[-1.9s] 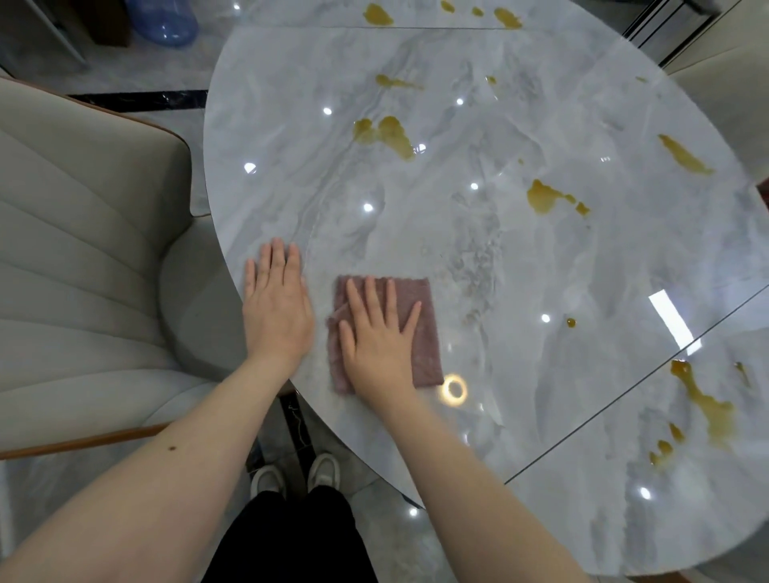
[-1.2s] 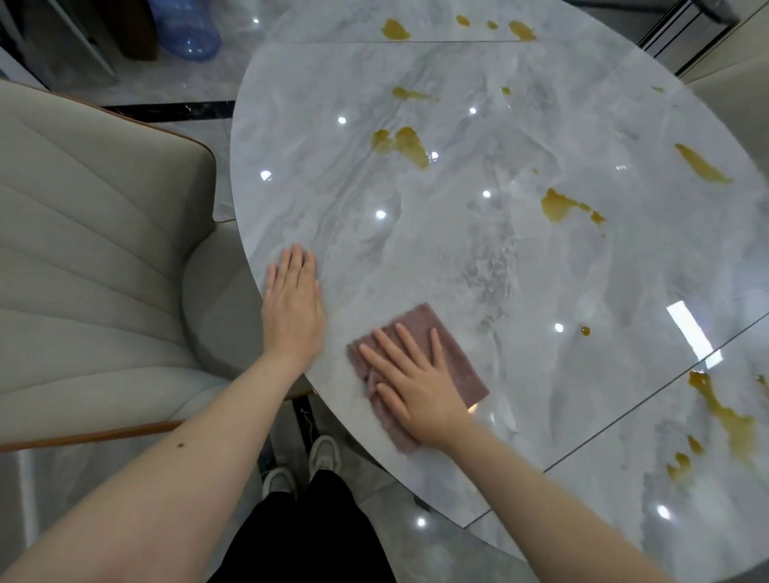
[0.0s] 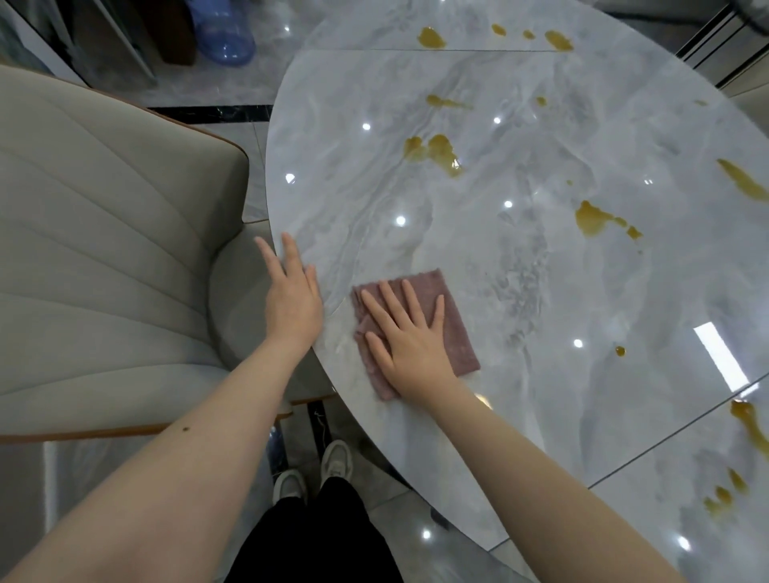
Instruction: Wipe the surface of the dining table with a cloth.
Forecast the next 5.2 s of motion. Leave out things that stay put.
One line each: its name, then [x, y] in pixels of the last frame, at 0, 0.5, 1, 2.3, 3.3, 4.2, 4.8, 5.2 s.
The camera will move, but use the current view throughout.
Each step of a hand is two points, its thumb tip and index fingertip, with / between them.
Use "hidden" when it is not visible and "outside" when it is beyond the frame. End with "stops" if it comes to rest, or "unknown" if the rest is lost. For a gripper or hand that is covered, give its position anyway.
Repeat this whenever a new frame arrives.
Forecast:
mauve cleaning cloth: [415, 333] [395, 325] [423, 322] [443, 155] [444, 164] [459, 177] [454, 157] [476, 207]
left hand: [309, 262]/[284, 231] [308, 262]/[284, 231] [309, 263]/[285, 233] [367, 145]/[354, 117] [360, 139]/[352, 112] [361, 139]/[352, 114] stops
right hand: [369, 329]/[366, 287] [351, 315]/[355, 276] [380, 304]/[392, 267] [414, 137]/[432, 116] [412, 151]/[420, 132] [443, 183]/[447, 164] [440, 168]/[439, 148] [463, 223]/[463, 200]

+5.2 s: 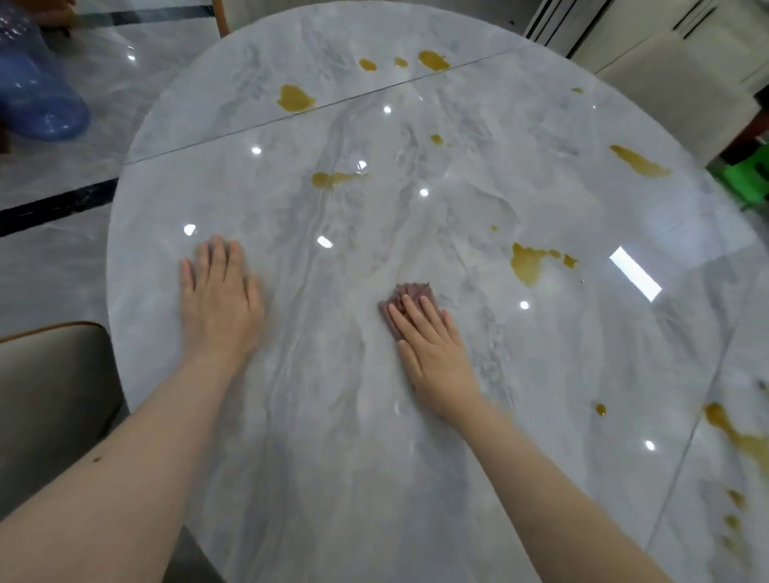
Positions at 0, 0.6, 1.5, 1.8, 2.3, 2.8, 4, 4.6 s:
mauve cleaning cloth: [412, 313] [591, 333] [532, 227] [526, 277] [519, 301] [513, 374] [573, 386] [583, 468]
left hand: [249, 274]/[228, 245] [479, 265]/[451, 231] [452, 264]/[436, 237] [453, 260]/[436, 235] [453, 261]/[437, 234] [451, 258]/[440, 232] [526, 368]/[519, 340] [534, 369]/[518, 340]
right hand: [404, 340]/[395, 305] [573, 323]/[587, 309] [517, 228]/[519, 208] [523, 298]/[511, 272] [514, 327]/[502, 296] [507, 400]/[494, 366] [558, 406]/[555, 369] [564, 492]/[563, 449]

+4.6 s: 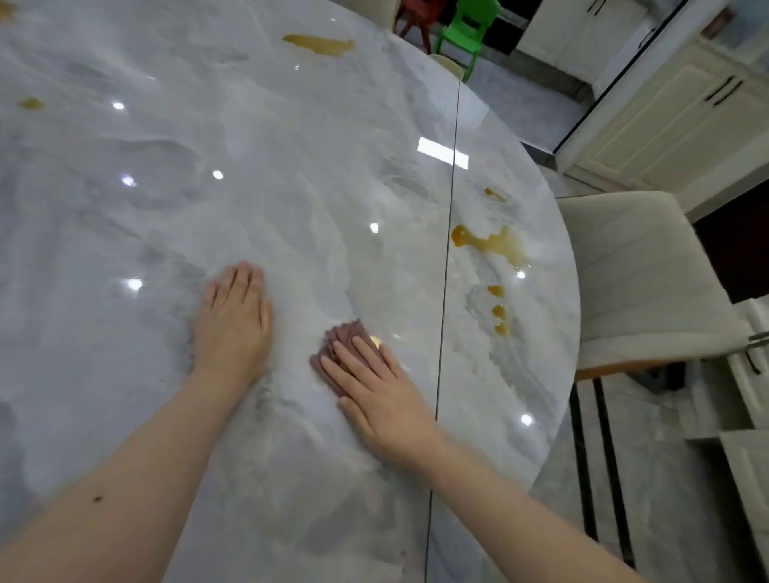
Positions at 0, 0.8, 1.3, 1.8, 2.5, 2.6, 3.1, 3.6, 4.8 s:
mauve cleaning cloth: [351, 358] [533, 304] [528, 277] [469, 259] [496, 270] [491, 240] [507, 273] [476, 333] [476, 348]
left hand: [265, 299]/[250, 278] [445, 292]/[424, 270] [432, 277]/[414, 255] [430, 277]/[412, 256] [430, 276]/[412, 256] [430, 276]/[413, 255] [436, 276]/[416, 259] [422, 294]/[400, 277] [420, 297]/[400, 281]
right hand: [342, 392]/[329, 354] [522, 310]/[517, 285] [526, 293]/[511, 270] [472, 280]/[449, 259] [505, 293]/[481, 272] [491, 254]/[476, 234] [511, 292]/[490, 270] [485, 360]/[460, 336] [489, 375]/[462, 352]

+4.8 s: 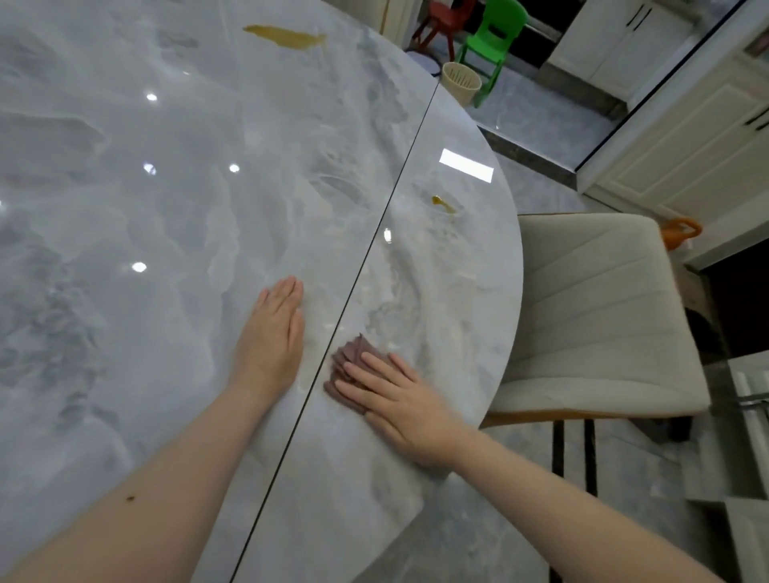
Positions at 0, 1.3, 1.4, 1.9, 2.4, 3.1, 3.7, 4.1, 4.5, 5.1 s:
mauve cleaning cloth: [359, 374] [548, 286] [566, 274] [567, 218] [565, 157] [538, 170] [477, 217] [443, 210] [474, 222] [485, 205]
left hand: [298, 309]/[294, 288] [534, 252]/[537, 261] [559, 239]/[555, 250] [573, 181]/[579, 192] [575, 126]/[574, 133] [498, 160]/[507, 161] [425, 236]/[428, 244] [418, 247]/[383, 242] stops
right hand: [366, 407]/[343, 377] [560, 269]/[544, 263] [578, 255]/[556, 249] [590, 197]/[581, 188] [581, 145]/[570, 145] [560, 131]/[559, 133] [486, 170]/[471, 178] [428, 191]/[425, 166] [463, 215]/[433, 202] [471, 194]/[448, 176]

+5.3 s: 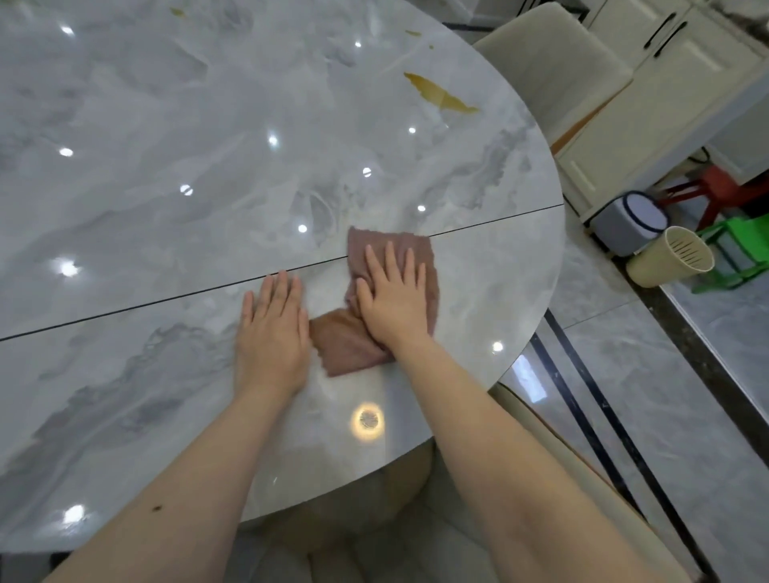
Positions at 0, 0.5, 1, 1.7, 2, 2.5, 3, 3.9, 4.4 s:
mauve cleaning cloth: [382, 305] [448, 361] [547, 325] [693, 263] [645, 203] [572, 155] [507, 125] [432, 96] [434, 96]
left hand: [300, 310]/[290, 282] [306, 311]/[298, 292] [515, 305]/[507, 296] [685, 266]/[681, 265] [637, 203]/[630, 204] [565, 131]/[561, 137] [476, 117]/[466, 112] [412, 107]/[387, 104] [412, 106]/[388, 103]
right hand: [363, 281]/[373, 247] [472, 331]/[466, 313] [582, 287]/[563, 263] [722, 222]/[697, 206] [677, 156]/[654, 138] [597, 95]/[578, 82] [510, 83]/[509, 74] [413, 86]/[392, 79] [415, 85]/[396, 76]

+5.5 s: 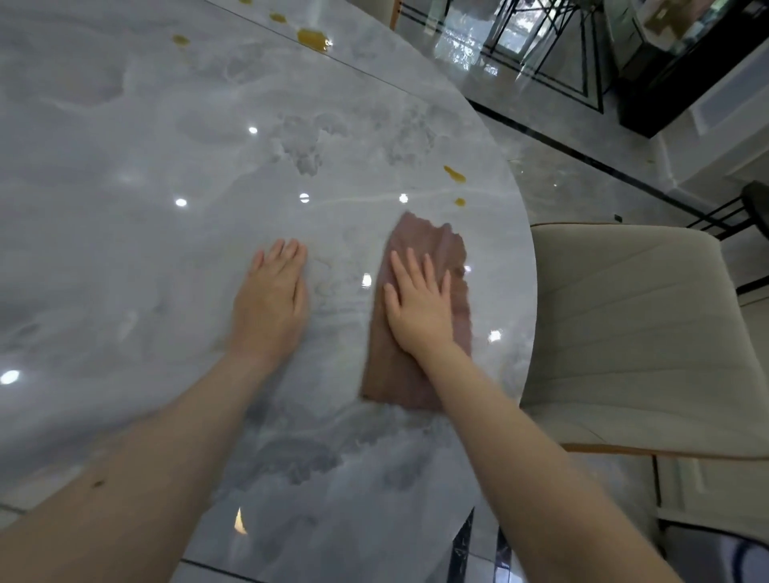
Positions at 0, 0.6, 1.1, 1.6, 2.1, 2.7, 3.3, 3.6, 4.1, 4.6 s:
mauve cleaning cloth: [418, 313] [407, 310] [421, 339] [453, 395] [428, 366] [356, 277] [450, 341] [473, 331] [473, 217] [482, 202]
left hand: [297, 277]/[296, 255] [288, 327]/[273, 292] [291, 338]/[283, 291] [262, 373]/[264, 332] [263, 313]/[254, 289] [267, 289]/[255, 259] [268, 296]/[259, 268] [346, 263]/[330, 249] [400, 192]/[382, 163] [404, 190]/[380, 167]
right hand: [388, 286]/[395, 253] [369, 288]/[371, 254] [382, 317]/[382, 281] [413, 377]/[406, 334] [390, 348]/[385, 307] [323, 250]/[331, 219] [437, 310]/[431, 287] [462, 283]/[486, 261] [460, 182]/[473, 164] [458, 193]/[443, 173]

